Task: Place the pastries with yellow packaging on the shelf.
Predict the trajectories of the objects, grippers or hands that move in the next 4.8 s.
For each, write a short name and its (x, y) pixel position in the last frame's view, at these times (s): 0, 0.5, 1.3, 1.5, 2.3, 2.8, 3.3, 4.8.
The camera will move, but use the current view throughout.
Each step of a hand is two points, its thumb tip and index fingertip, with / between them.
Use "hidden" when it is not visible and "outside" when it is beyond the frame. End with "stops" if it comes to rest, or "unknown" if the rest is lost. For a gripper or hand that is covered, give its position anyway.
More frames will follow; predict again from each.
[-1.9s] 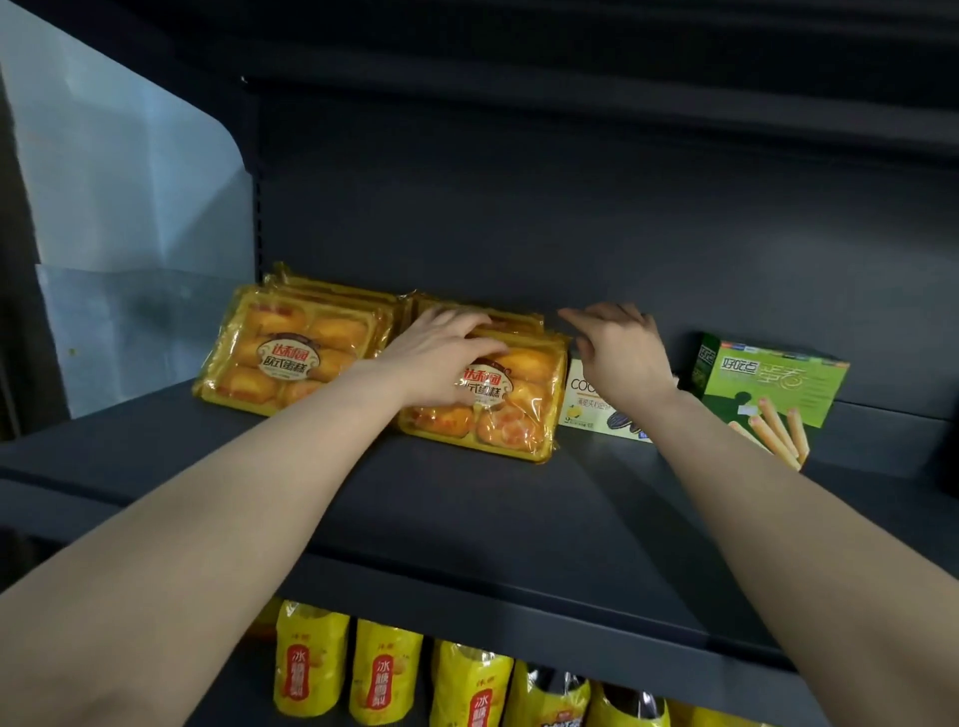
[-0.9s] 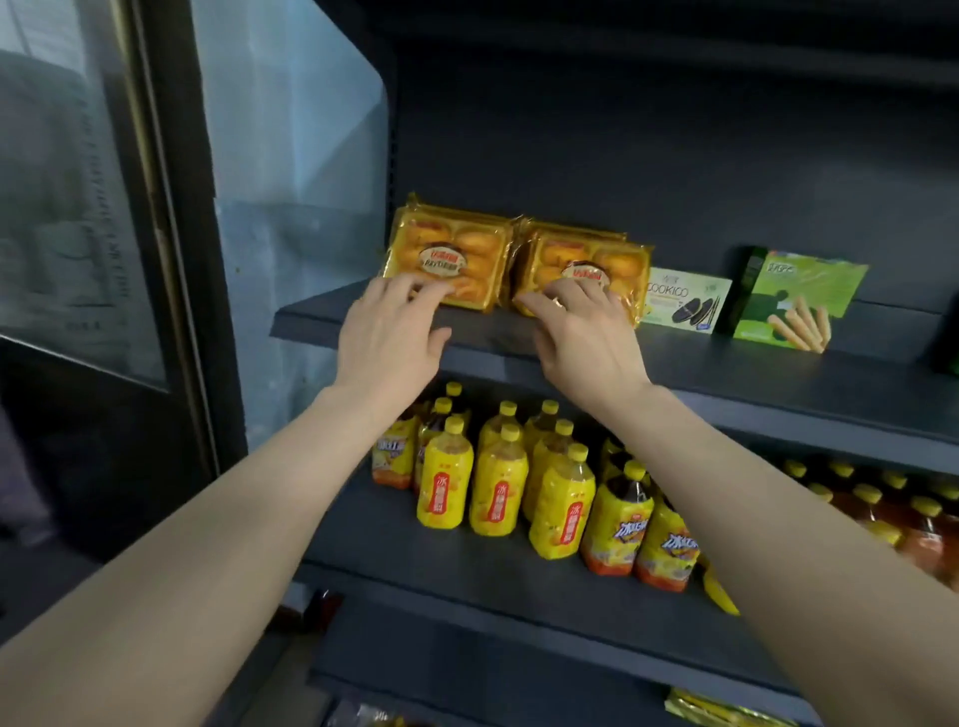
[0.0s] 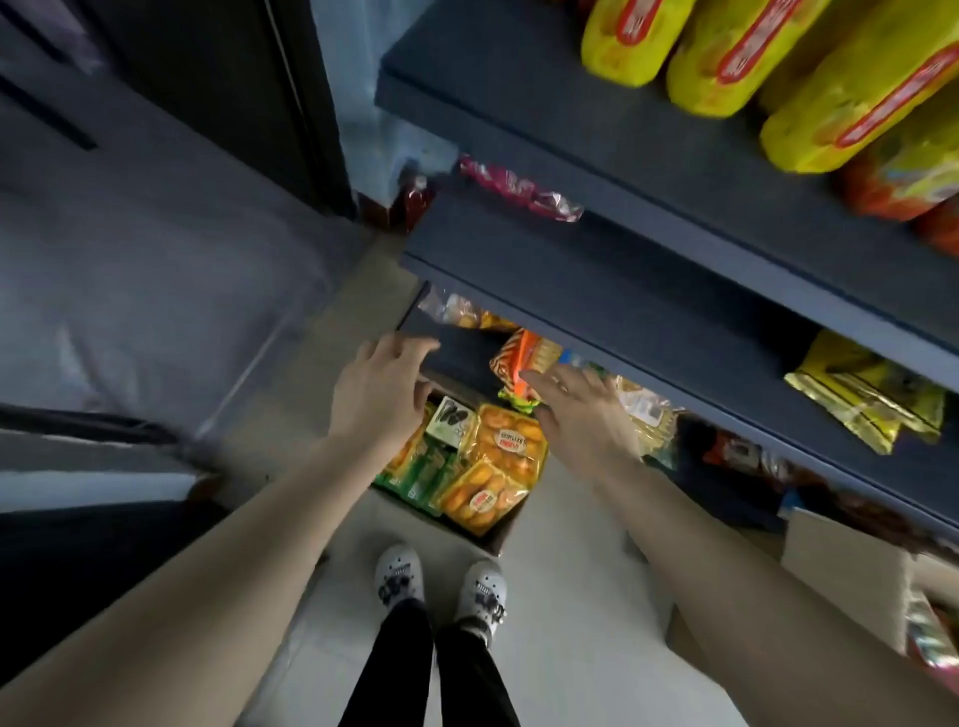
yellow pastry pack: (482, 498) (482, 498) (482, 489) (469, 479) (445, 422) (416, 272) hidden hidden
yellow pastry pack: (509, 442) (509, 442) (501, 453) (510, 451) (559, 449) (670, 354) hidden hidden
left hand: (427, 380)/(433, 338) (447, 502)/(444, 459) (469, 505)/(463, 474) (455, 500)/(446, 477) (426, 420)/(438, 382) (381, 221)/(444, 186) unknown
right hand: (538, 404)/(526, 364) (532, 463)/(522, 437) (493, 445)/(466, 429) (510, 436)/(498, 421) (563, 433)/(557, 404) (723, 325)/(728, 263) unknown

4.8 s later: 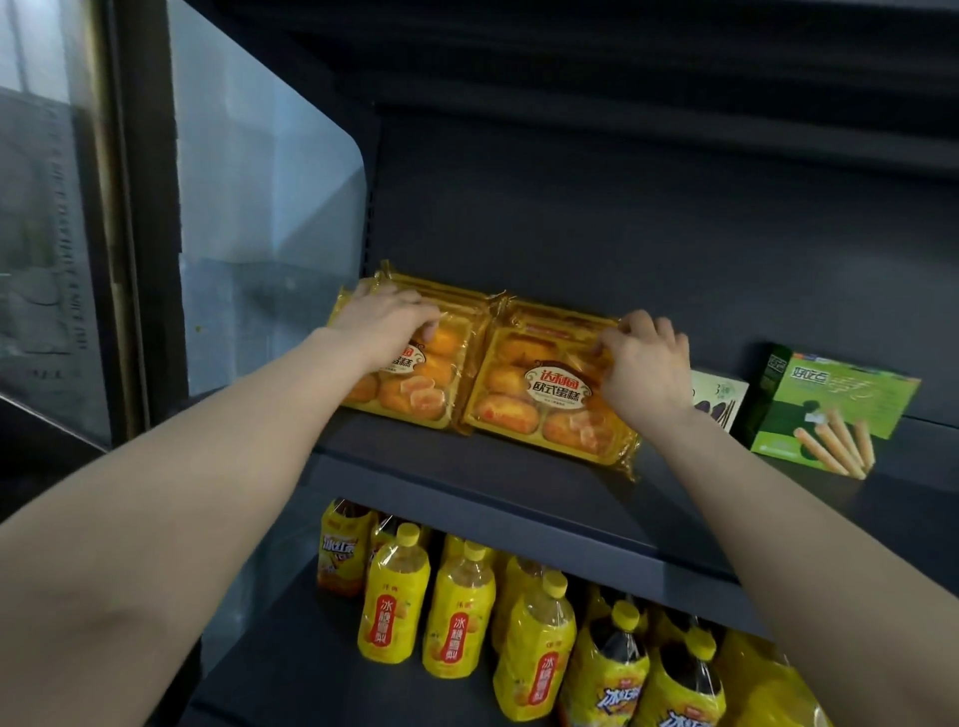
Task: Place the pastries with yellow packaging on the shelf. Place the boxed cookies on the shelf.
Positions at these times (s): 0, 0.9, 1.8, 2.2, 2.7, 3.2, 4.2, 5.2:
yellow pastry pack: (408, 360) (385, 358) stops
yellow pastry pack: (554, 390) (579, 374) stops
left hand: (400, 333)/(423, 338) (352, 363)/(369, 327) outside outside outside outside outside (200, 715)/(239, 689)
right hand: (619, 365)/(605, 349) (538, 397)/(532, 347) outside outside outside outside outside outside/(452, 674)

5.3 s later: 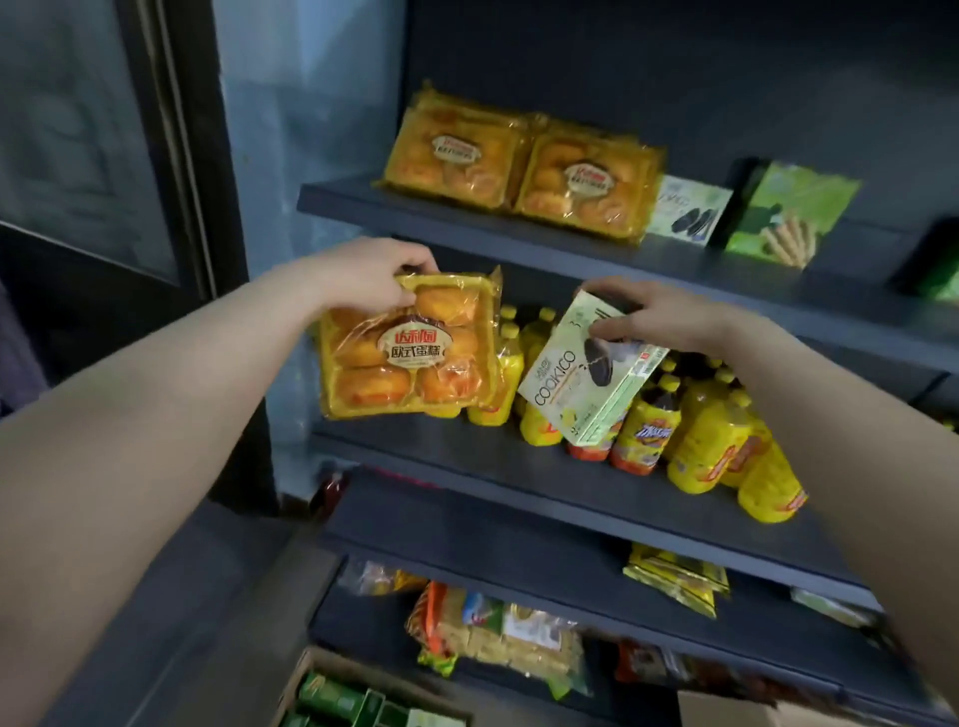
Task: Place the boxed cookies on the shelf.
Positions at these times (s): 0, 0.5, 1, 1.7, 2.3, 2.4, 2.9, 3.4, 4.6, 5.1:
yellow pastry pack: (411, 345) (555, 174) (562, 199) (556, 215) (560, 211) (566, 207) (588, 202) stops
Cookico cookie box: (590, 367) (795, 163) (791, 182) (696, 213) stops
Cookico cookie box: (435, 720) (435, 720) (435, 720) (435, 720) (435, 720) (435, 720) (435, 720) (435, 720) (435, 720) outside
left hand: (418, 296)/(441, 280) (583, 105)/(608, 96) (590, 146)/(608, 130) (647, 146)/(638, 138) (651, 139)/(640, 133) (652, 138)/(646, 124) (571, 180)/(570, 152) (371, 410)/(366, 387) outside outside
right hand: (589, 329)/(576, 288) (851, 137)/(872, 117) (825, 168)/(855, 139) (734, 212)/(727, 185) (729, 208)/(736, 178) (736, 204)/(743, 171) (663, 210)/(664, 172) (459, 447)/(450, 415) outside/(422, 703) outside/(427, 716)

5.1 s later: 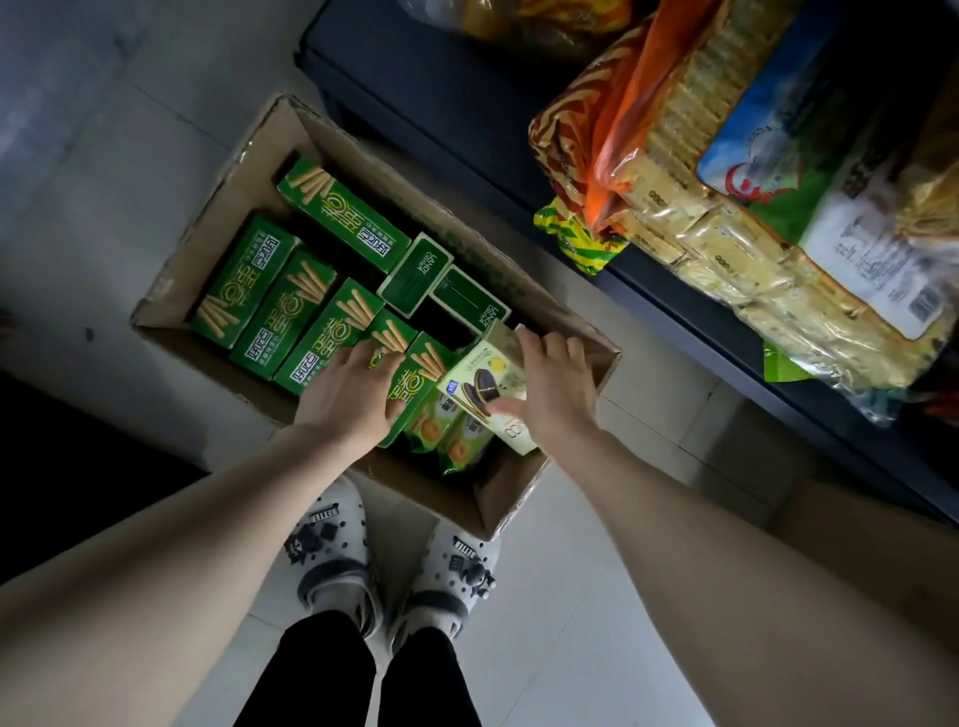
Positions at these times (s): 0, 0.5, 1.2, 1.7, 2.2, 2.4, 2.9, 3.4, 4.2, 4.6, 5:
Cookico cookie box: (491, 390) (433, 378) (377, 347) (214, 291) hidden hidden hidden hidden hidden hidden hidden
Cookico cookie box: hidden (543, 353) (519, 347) (769, 499) hidden hidden hidden hidden hidden hidden hidden
left hand: (404, 398)/(399, 342) (425, 366)/(402, 296) (367, 314)/(352, 289) (42, 130)/outside unknown
right hand: (487, 400)/(522, 329) (496, 346)/(485, 351) (527, 388)/(548, 322) (756, 548)/(880, 338) unknown

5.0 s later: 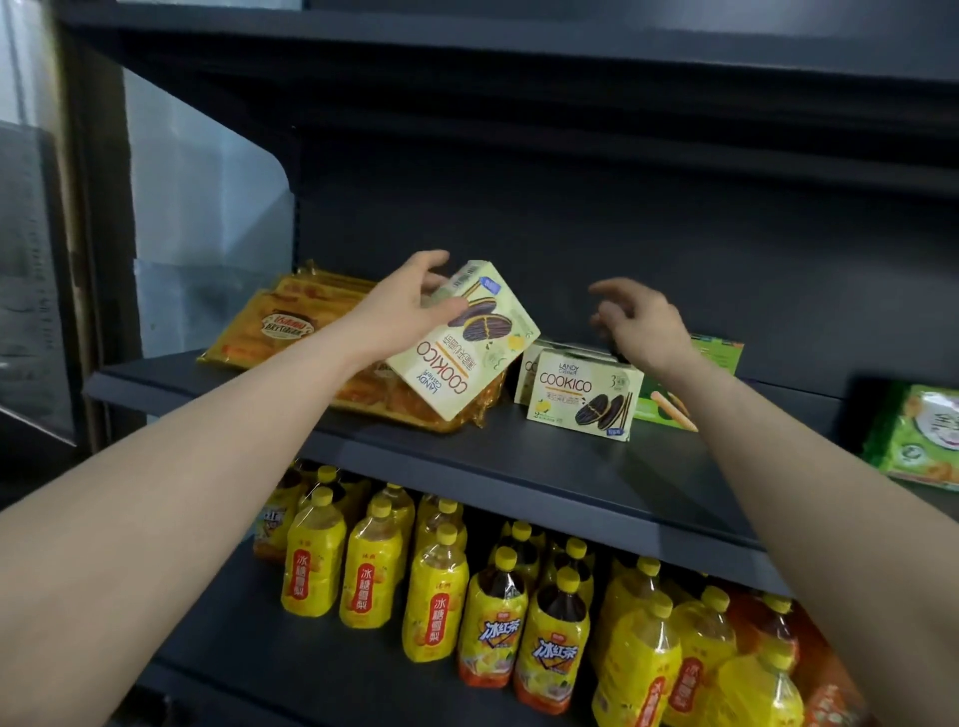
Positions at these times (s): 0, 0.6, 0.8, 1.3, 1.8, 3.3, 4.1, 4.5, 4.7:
Cookico cookie box: (465, 339) (565, 318) (567, 328) (551, 395) (497, 393) stops
left hand: (465, 301)/(450, 249) (462, 317)/(509, 282) (453, 319)/(479, 279) (439, 363)/(449, 327) (419, 372)/(429, 335) outside outside outside outside
right hand: (607, 305)/(590, 294) (614, 333)/(596, 322) (618, 338)/(601, 323) (594, 392)/(584, 357) (576, 400)/(579, 344) outside outside outside outside

